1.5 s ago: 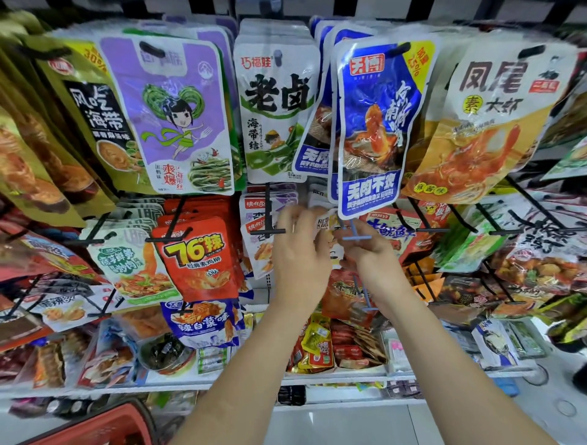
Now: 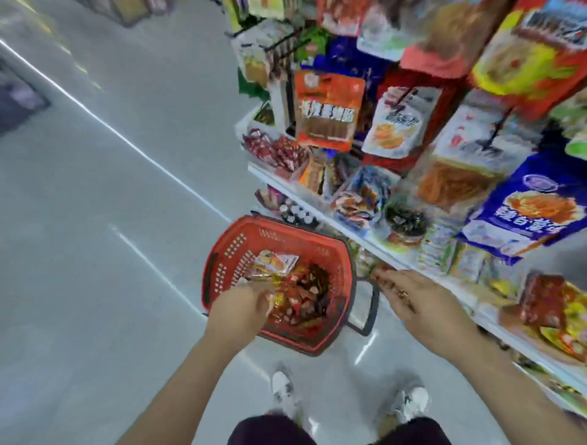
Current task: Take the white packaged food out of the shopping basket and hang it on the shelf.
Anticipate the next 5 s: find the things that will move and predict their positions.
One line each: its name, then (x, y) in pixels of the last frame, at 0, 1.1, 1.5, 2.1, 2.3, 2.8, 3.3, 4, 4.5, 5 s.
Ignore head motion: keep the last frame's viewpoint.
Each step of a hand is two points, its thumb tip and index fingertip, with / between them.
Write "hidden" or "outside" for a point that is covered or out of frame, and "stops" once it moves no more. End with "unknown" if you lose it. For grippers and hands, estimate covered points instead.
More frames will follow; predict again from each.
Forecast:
white and yellow snack packet: (275, 262) (284, 268) (289, 270) (299, 256) (297, 254) (299, 264) (290, 268) (292, 240) (320, 228) (465, 206)
white and yellow snack packet: hidden hidden hidden hidden hidden (271, 256) (277, 254) (283, 253) (304, 254) (369, 285)
white and yellow snack packet: hidden hidden hidden hidden hidden hidden (258, 248) (271, 267) (269, 254) (271, 247)
left hand: (265, 292)/(277, 288) (281, 264)/(276, 266) (287, 281)/(290, 279) (281, 260)/(287, 249) (280, 260)/(283, 258) (267, 261)/(264, 264) (265, 255)/(261, 244) (278, 256)/(265, 234) (269, 239)/(251, 222) (297, 192)/(326, 186)
right hand: (386, 290)/(376, 273) (293, 262)/(288, 256) (285, 273)/(281, 263) (302, 254)/(291, 253) (299, 254)/(287, 248) (288, 240)/(287, 256) (278, 260)/(276, 257) (281, 243)/(292, 242) (304, 232)/(329, 213) (372, 231)/(458, 162)

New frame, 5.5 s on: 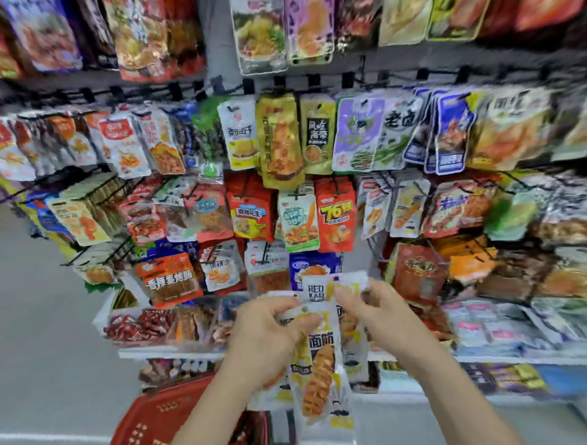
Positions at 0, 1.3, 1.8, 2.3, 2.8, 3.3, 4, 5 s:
white and yellow snack packet: (349, 317) (427, 208) (429, 204) (429, 201) (447, 164) stops
white and yellow snack packet: (318, 372) (449, 169) (459, 163) (474, 167) (499, 178) (495, 185) (455, 194) (456, 174)
white and yellow snack packet: (273, 367) (392, 258) (400, 254) (407, 255) (426, 265) (410, 240) (419, 244) (416, 243)
left hand: (319, 313)/(302, 293) (408, 219)/(413, 218) (414, 218)/(417, 216) (421, 217)/(424, 220) (417, 206)/(427, 221) (399, 218)/(405, 205) (415, 228)/(426, 218) (415, 221)/(416, 219)
right hand: (332, 285)/(343, 316) (423, 199)/(421, 204) (424, 205)/(422, 200) (422, 194)/(424, 205) (431, 230)/(434, 221) (452, 219)/(451, 211) (424, 203)/(422, 204) (423, 203)/(431, 205)

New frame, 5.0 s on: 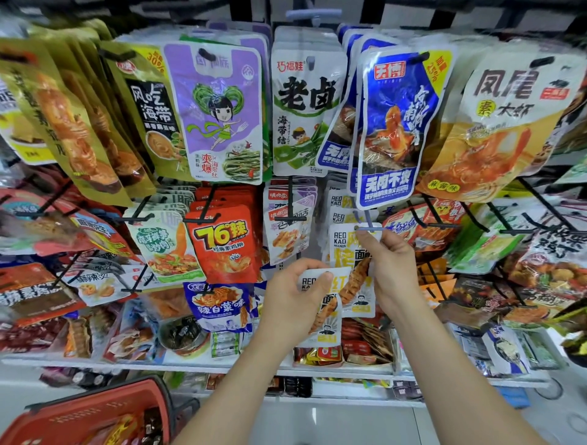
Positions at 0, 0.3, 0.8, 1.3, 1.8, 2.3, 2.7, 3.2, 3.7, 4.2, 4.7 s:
white and yellow snack packet: (354, 269) (358, 261) (364, 255) (353, 219) (362, 205) (362, 205) (362, 205) (362, 205) (362, 205) hidden hidden
white and yellow snack packet: (323, 310) (327, 304) (333, 285) (338, 271) (333, 283) (357, 269) (351, 258) (353, 262) (358, 260) (347, 229) (341, 228)
left hand: (330, 270)/(331, 268) (335, 269)/(337, 269) (339, 250)/(342, 250) (351, 237)/(355, 235) (344, 245)/(345, 244) (352, 232)/(353, 226) (347, 220)/(352, 214) (342, 208)/(343, 207) (350, 237)/(335, 220) (340, 234)/(345, 198) (320, 263)/(332, 239)
right hand: (355, 233)/(361, 244) (363, 234)/(366, 240) (361, 230)/(354, 222) (359, 203)/(363, 230) (376, 248)/(368, 243) (371, 235)/(373, 237) (365, 222)/(365, 221) (355, 258)/(354, 250) (365, 268)/(372, 234) (354, 256)/(354, 219) (355, 256)/(346, 236)

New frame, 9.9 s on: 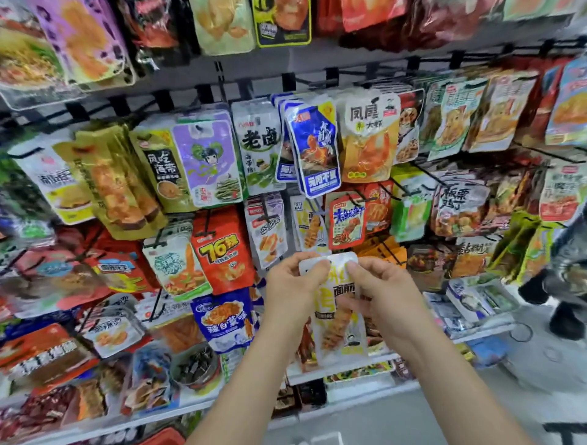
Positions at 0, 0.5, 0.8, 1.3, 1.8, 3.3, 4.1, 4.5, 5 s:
white and yellow snack packet: (336, 310) (308, 235) (313, 228) (316, 234) (313, 224) (310, 226) (310, 222) (310, 227) (310, 227)
left hand: (329, 259)/(329, 260) (315, 212)/(310, 219) (314, 210)/(314, 211) (309, 211)/(309, 208) (304, 208)/(297, 200) (307, 239)/(306, 215) (307, 240)/(310, 213) (265, 270)/(275, 264) outside
right hand: (345, 262)/(342, 274) (327, 222)/(328, 225) (327, 216)/(328, 216) (327, 216)/(323, 216) (328, 219)/(320, 204) (325, 235)/(319, 222) (327, 217)/(318, 214) (326, 262)/(319, 262) (242, 364)/(227, 351)

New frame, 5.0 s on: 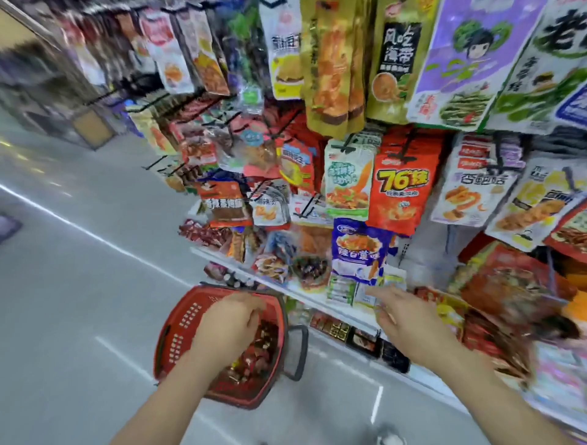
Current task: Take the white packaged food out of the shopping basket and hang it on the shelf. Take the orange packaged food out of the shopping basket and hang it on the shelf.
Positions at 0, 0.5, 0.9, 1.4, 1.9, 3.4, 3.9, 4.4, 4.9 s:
orange snack packet with green chili: hidden (204, 330) (204, 330) (235, 332) (230, 328) (229, 332) (250, 326) (240, 321) (172, 298)
orange snack packet with green chili: hidden hidden hidden hidden (204, 349) (204, 349) (239, 328) (214, 318) (139, 314)
left hand: (254, 311)/(267, 308) (133, 360)/(148, 353) (187, 353)/(196, 350) (222, 339)/(228, 340) (229, 326)/(228, 319) (217, 312)/(219, 318) (230, 336)/(234, 333) (206, 318)/(208, 308) (145, 310)/(144, 289)
right hand: (374, 305)/(363, 283) (208, 367)/(224, 333) (223, 358)/(231, 337) (241, 340)/(242, 330) (227, 321)/(235, 314) (235, 322)/(234, 320) (252, 319)/(253, 309) (246, 316)/(237, 316) (155, 308)/(163, 304)

